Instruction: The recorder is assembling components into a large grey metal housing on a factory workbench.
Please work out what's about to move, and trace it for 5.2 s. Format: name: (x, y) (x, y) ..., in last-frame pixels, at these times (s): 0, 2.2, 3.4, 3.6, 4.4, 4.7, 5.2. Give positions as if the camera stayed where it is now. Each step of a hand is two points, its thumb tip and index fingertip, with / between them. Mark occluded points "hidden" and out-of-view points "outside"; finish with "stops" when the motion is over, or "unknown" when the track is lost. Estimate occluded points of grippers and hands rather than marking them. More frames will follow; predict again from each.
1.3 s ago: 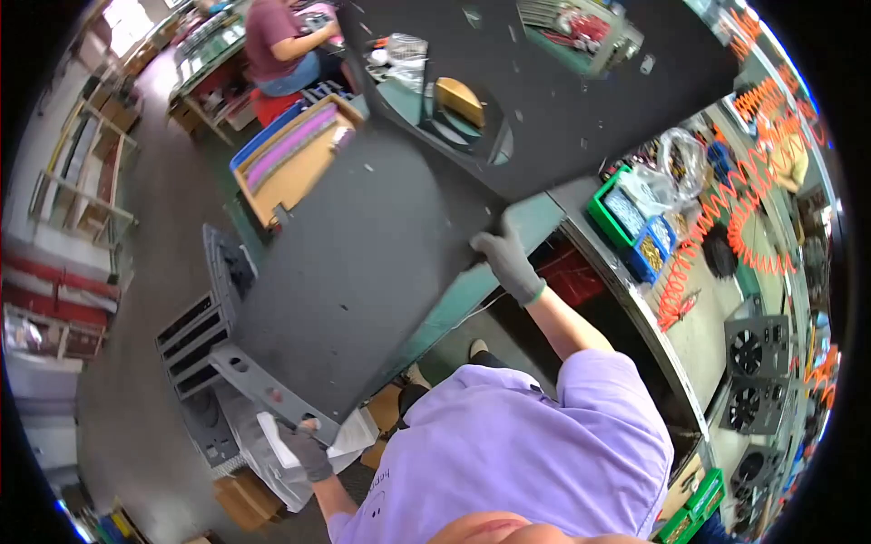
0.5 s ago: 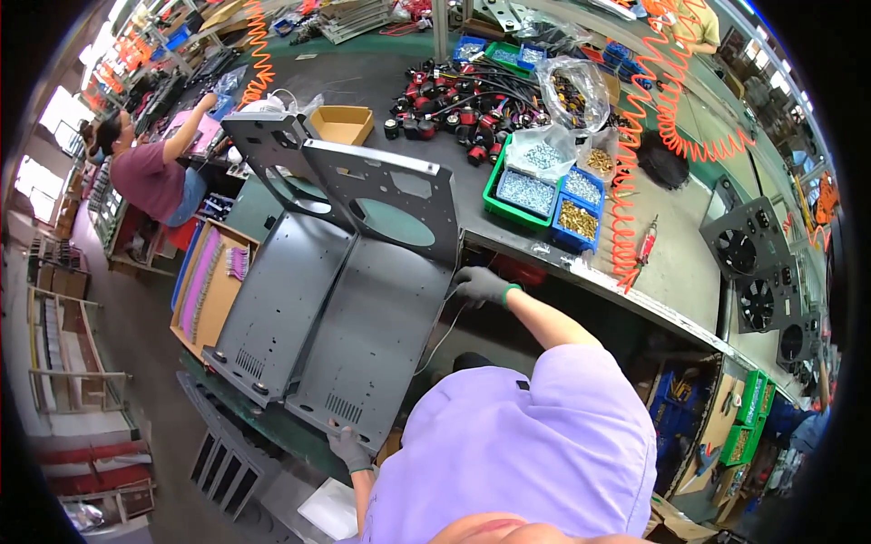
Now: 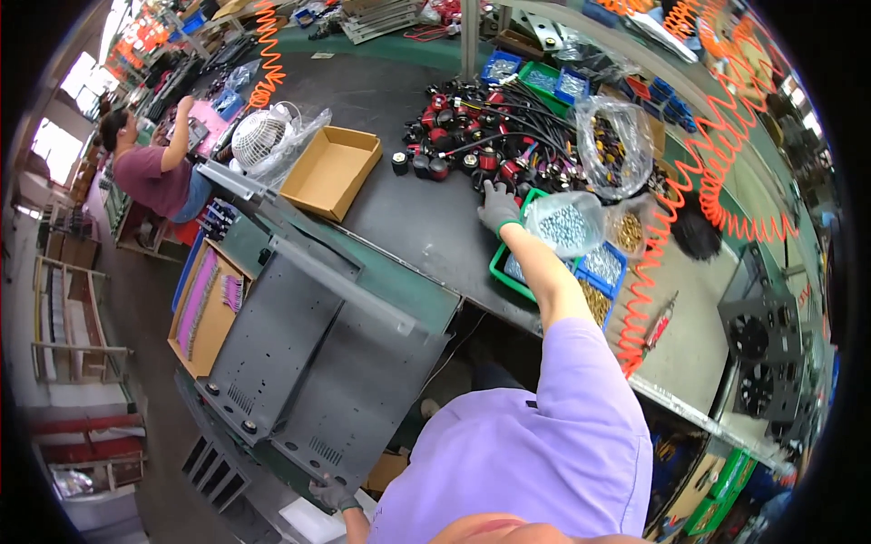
red terminal socket: hidden (361, 404) (340, 425) (338, 429) (338, 431) (336, 438) (335, 439)
black round socket cap: hidden hidden (323, 438) (325, 439) (307, 453) stops
left hand: (328, 474)/(315, 479) (360, 407)/(354, 395) (351, 431)/(333, 415) (351, 427)/(334, 414) (342, 433)/(335, 420) stops
right hand: (480, 209)/(489, 181) (359, 388)/(346, 364) (340, 409)/(347, 425) (338, 413)/(348, 426) (341, 416)/(338, 399) (345, 429)/(346, 417) (334, 432)/(333, 419)

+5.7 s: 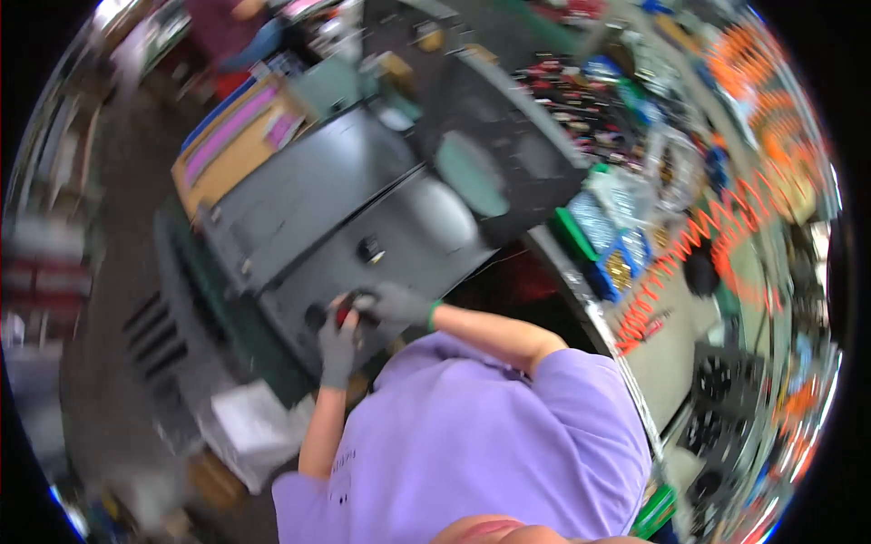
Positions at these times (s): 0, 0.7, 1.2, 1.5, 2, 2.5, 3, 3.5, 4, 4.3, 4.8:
grey L-shaped metal housing: (419, 224) (419, 224) (419, 224) (419, 224) (419, 224) (437, 236) stops
red terminal socket: (346, 313) (296, 342) (279, 318) (273, 319) (280, 319) (295, 325) (295, 326) (293, 324) (289, 330) stops
black round socket cap: (316, 317) (315, 308) (289, 302) (286, 303) (291, 301) (313, 311) (301, 316) hidden hidden hidden hidden
left hand: (356, 311)/(352, 296) (295, 340)/(295, 329) (280, 314)/(280, 309) (272, 312)/(277, 310) (300, 320)/(279, 325) (320, 332)/(304, 330) (321, 331)/(303, 330) (324, 326)/(303, 322) (315, 333)/(294, 324) stops
right hand: (360, 300)/(350, 299) (323, 319)/(318, 298) (291, 304)/(292, 296) (287, 307)/(289, 301) (290, 306)/(294, 302) (313, 314)/(314, 313) (306, 320)/(303, 298) (308, 318)/(304, 302) (297, 301)/(302, 302) (292, 301)/(301, 304) (303, 312)/(299, 305)

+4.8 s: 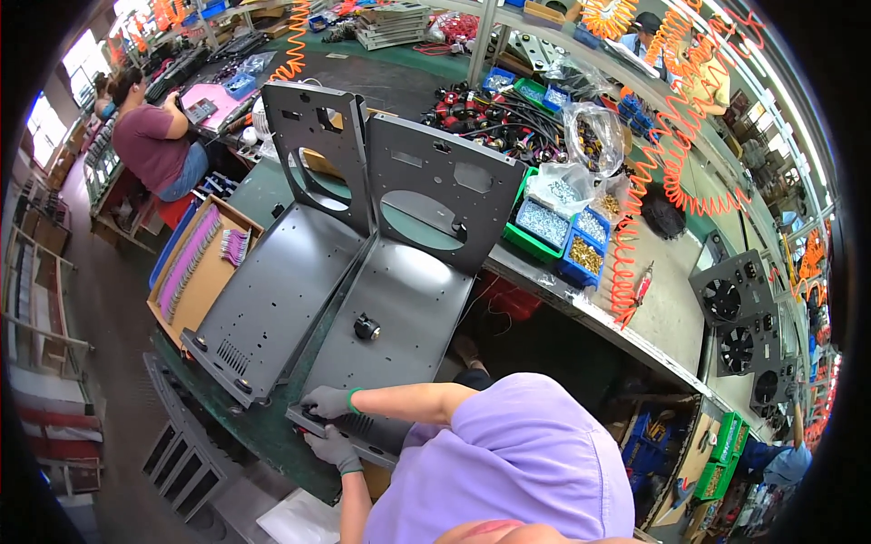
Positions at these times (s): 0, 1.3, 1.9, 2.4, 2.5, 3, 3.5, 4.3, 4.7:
black terminal socket: (366, 328) (366, 328) (366, 328) (366, 328) (366, 328) (366, 328) (366, 328) (341, 413) (352, 434)
left hand: (327, 425)/(306, 427) (326, 427)/(306, 426) (331, 429)/(310, 427) (332, 423)/(318, 428) (332, 423)/(318, 429) (335, 422)/(318, 428) (335, 419)/(318, 425) (346, 422)/(321, 400) (369, 437)/(344, 411)
right hand: (312, 412)/(306, 407) (307, 412)/(308, 408) (309, 413)/(307, 406) (318, 410)/(309, 403) (319, 408)/(308, 403) (312, 400)/(327, 401) (317, 390)/(316, 383) (363, 404)/(337, 387) (374, 428)/(352, 414)

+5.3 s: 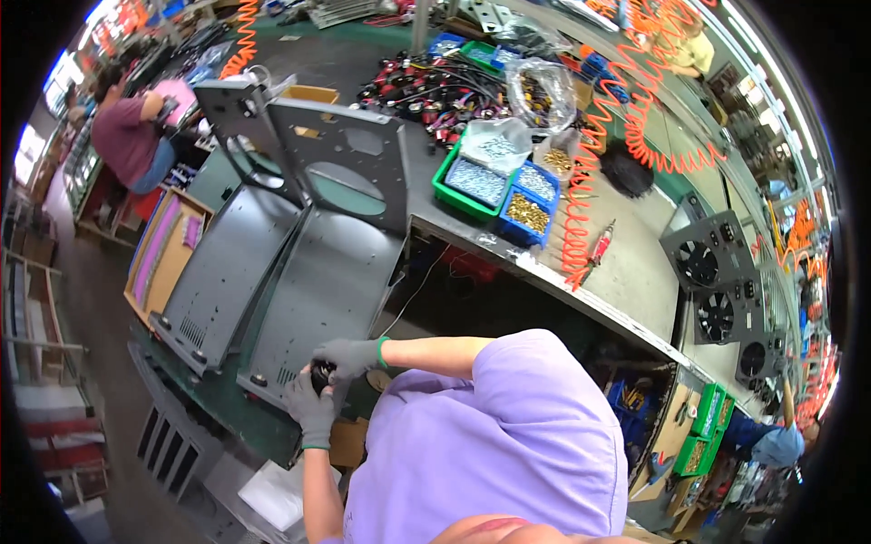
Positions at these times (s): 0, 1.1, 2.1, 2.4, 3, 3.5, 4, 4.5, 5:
black terminal socket: (321, 374) (340, 381) (319, 397) (312, 402) (307, 409) (302, 413) (315, 422) (311, 433) (313, 425)
left hand: (332, 386)/(310, 365) (346, 390)/(322, 374) (334, 401)/(310, 389) (329, 405)/(305, 394) (322, 412)/(299, 401) (321, 414)/(298, 404) (329, 423)/(307, 411) (324, 431)/(310, 426) (325, 423)/(314, 410)
right hand: (332, 384)/(315, 363) (332, 374)/(334, 369) (325, 391)/(321, 385) (315, 392)/(312, 391) (309, 398)/(309, 400) (305, 400)/(305, 402) (315, 413)/(322, 414) (317, 397)/(322, 401) (323, 409)/(323, 407)

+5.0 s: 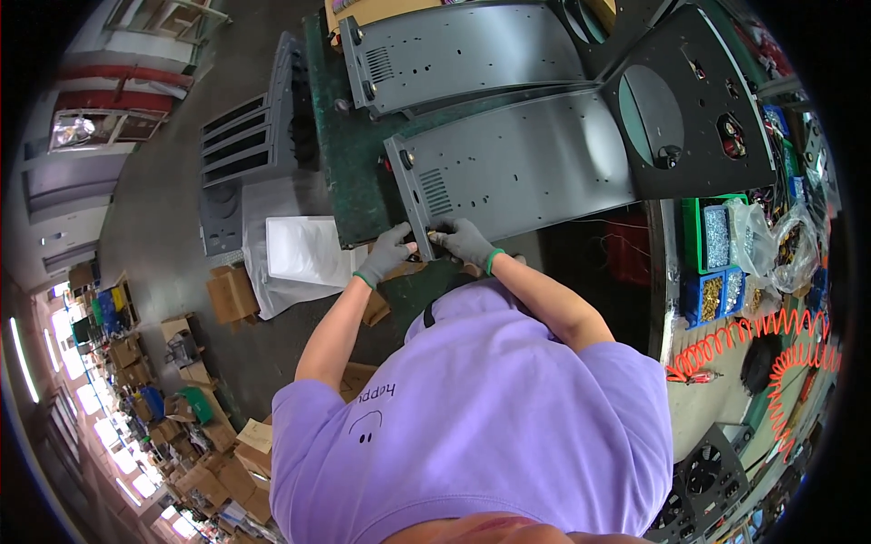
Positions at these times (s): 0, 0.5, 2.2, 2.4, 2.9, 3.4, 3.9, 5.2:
left hand: (416, 246)/(417, 225) (423, 249)/(403, 242) (430, 245)/(408, 242) unknown
right hand: (430, 236)/(429, 232) (432, 226)/(432, 233) (436, 230)/(434, 219) (438, 231)/(434, 216) (442, 236)/(431, 222) (432, 219)/(431, 226) (437, 231)/(434, 221) (449, 209)/(448, 208)

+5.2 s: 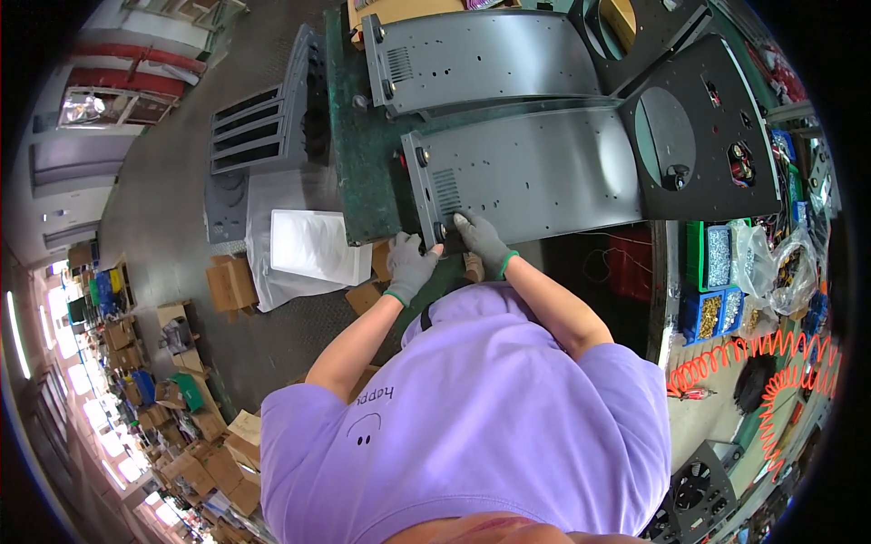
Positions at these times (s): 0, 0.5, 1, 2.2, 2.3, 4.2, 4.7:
grey L-shaped metal housing: (585, 169) (575, 164) (562, 194) (520, 49) stops
grey L-shaped metal housing: hidden hidden hidden hidden hidden (223, 140) (174, 75)
left hand: (439, 249)/(418, 244) (431, 214)/(413, 210) (392, 225)/(391, 221) (322, 86)/(319, 92) (305, 109)/(304, 114) (233, 239)/(239, 243) (258, 160)/(275, 150)
right hand: (459, 213)/(457, 212) (615, 134)/(621, 109) (769, 163)/(775, 164) unknown

